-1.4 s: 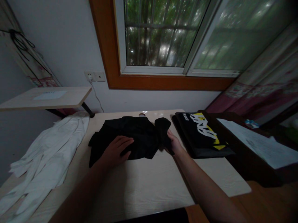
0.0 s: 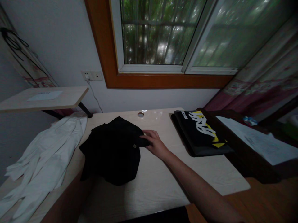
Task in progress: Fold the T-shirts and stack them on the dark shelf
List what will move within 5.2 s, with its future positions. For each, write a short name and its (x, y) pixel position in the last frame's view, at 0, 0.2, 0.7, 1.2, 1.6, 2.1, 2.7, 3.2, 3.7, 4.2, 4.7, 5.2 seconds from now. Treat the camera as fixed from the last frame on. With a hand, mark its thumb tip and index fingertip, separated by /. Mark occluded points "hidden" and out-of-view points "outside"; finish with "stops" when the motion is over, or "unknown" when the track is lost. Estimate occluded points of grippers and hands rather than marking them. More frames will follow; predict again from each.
black T-shirt with grey print: (114, 149) (114, 150) (125, 146) (130, 144) (130, 143) (130, 143) (128, 148) (125, 161) (121, 143) (121, 145) (127, 138) (129, 133)
right hand: (145, 144)/(140, 136) (150, 137)/(147, 136) (170, 125)/(169, 127) (176, 124)/(174, 119) (167, 126)/(173, 117) (148, 147)/(148, 129) (149, 149)/(143, 139) (158, 137)/(154, 130) (167, 128)/(170, 118) (143, 156)/(140, 148) (158, 133)/(156, 132) (155, 135)/(156, 135)

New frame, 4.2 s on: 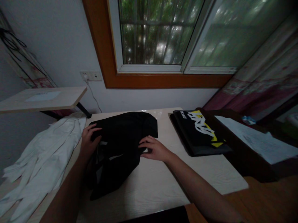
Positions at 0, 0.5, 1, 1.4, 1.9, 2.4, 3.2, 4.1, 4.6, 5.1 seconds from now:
black T-shirt with grey print: (120, 146) (126, 138) (128, 133) (129, 131) (132, 129) (134, 135) (134, 142) (139, 138) stops
left hand: (100, 135)/(100, 129) (97, 140)/(104, 132) (103, 138)/(103, 136) (120, 154)/(123, 144) (116, 148)/(121, 144) (102, 137)/(105, 133) (91, 134)/(96, 134) (108, 137)/(102, 126) (101, 138)/(103, 133) (79, 134)/(80, 129)
right hand: (142, 156)/(139, 148) (157, 133)/(155, 132) (153, 135)/(155, 135) (144, 149)/(141, 137) (152, 137)/(151, 135) (165, 128)/(165, 130) (162, 130)/(157, 129) (160, 136)/(159, 136) (167, 134)/(164, 133) (169, 133)/(165, 133)

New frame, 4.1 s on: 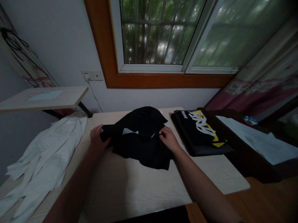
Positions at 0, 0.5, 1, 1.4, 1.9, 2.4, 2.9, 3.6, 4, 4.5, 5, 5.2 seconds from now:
black T-shirt with grey print: (140, 138) (142, 136) (142, 138) (140, 139) (135, 156) (135, 161) (140, 162) (136, 154) (137, 157) (139, 163) (140, 165) (139, 167)
left hand: (110, 137)/(103, 125) (102, 137)/(104, 132) (80, 133)/(82, 128) (98, 134)/(102, 129) (120, 145)/(125, 136) (122, 150)/(122, 153) (115, 142)/(116, 140) (112, 140)/(113, 139) (115, 144)/(114, 148) (119, 154)/(116, 160) (118, 149)/(116, 154) (116, 143)/(119, 141)
right hand: (162, 136)/(160, 135) (168, 134)/(165, 133) (170, 132)/(166, 133) (162, 137)/(158, 139) (149, 151)/(143, 153) (151, 138)/(149, 139) (160, 132)/(163, 137) (153, 140)/(151, 133) (154, 137)/(151, 132) (155, 136)/(152, 132) (156, 136)/(157, 139) (155, 138)/(159, 144)

